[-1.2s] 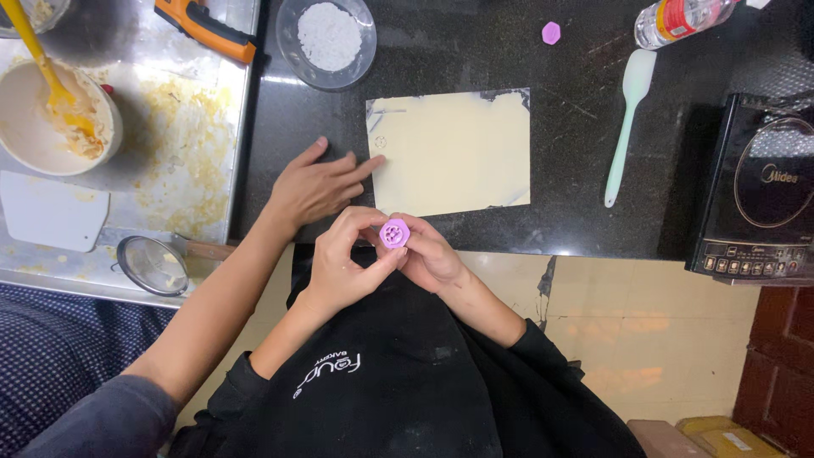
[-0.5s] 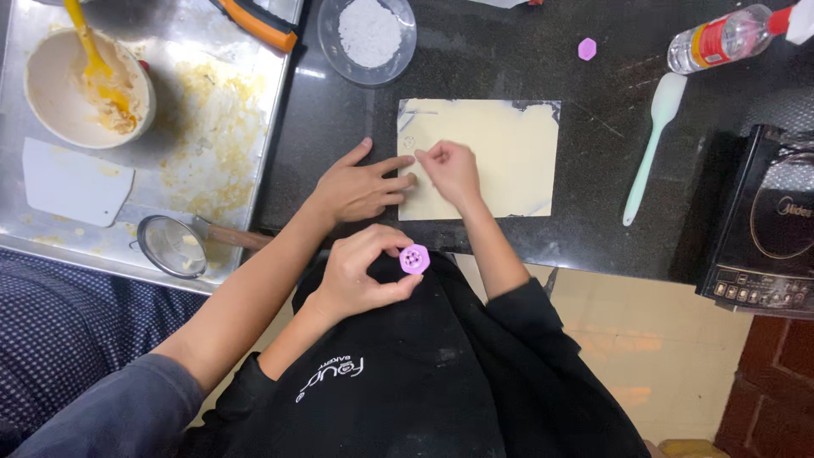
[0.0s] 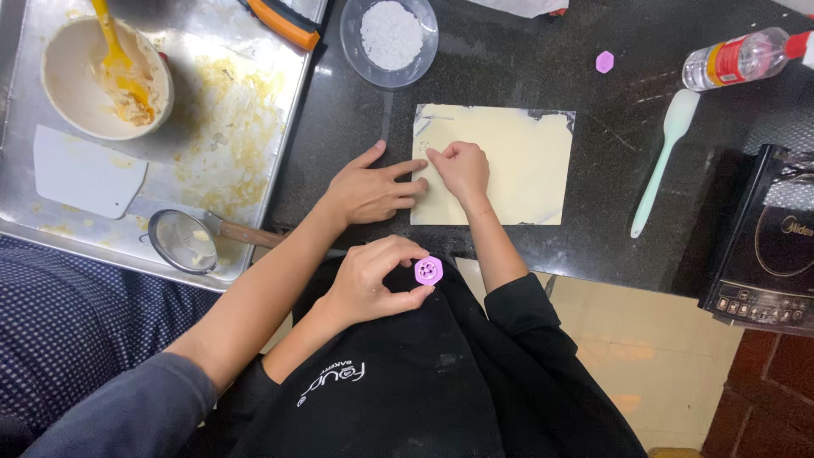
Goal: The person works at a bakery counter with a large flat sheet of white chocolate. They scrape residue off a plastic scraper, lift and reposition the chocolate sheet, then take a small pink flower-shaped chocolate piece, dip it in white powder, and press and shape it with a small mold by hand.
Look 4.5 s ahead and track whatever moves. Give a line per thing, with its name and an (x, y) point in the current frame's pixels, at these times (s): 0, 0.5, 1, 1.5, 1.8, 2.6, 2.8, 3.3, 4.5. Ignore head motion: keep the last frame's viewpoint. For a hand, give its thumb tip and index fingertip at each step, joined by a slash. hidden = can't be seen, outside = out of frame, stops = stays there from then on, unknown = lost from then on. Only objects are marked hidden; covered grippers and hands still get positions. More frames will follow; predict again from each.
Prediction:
pink hexagonal flower mold: (429, 270) (428, 269) (433, 267) (440, 258) (442, 254) (467, 260) (472, 260) (477, 257) (497, 259)
left hand: (428, 289)/(423, 256) (428, 287)/(424, 255) (434, 285)/(427, 253) (440, 273)/(433, 244) (452, 272)/(441, 242) (472, 278)/(467, 247) (476, 278)/(472, 246) (480, 277)/(476, 245) (495, 270)/(501, 244)
right hand: (430, 152)/(443, 167) (429, 153)/(442, 168) (436, 154)/(448, 169) (443, 210)/(437, 222) (445, 245)/(433, 251) (465, 256)/(455, 254) (471, 257)/(461, 251) (472, 255)/(466, 254) (497, 256)/(493, 253)

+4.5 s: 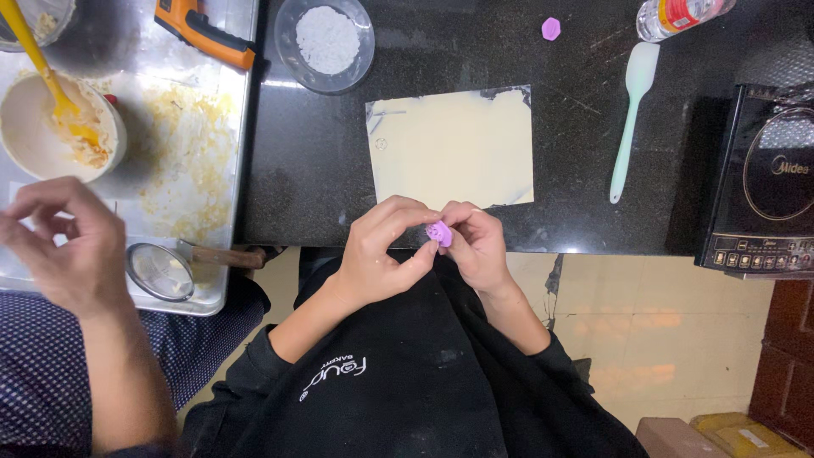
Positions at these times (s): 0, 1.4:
left hand: (433, 244)/(432, 216) (405, 248)/(417, 223)

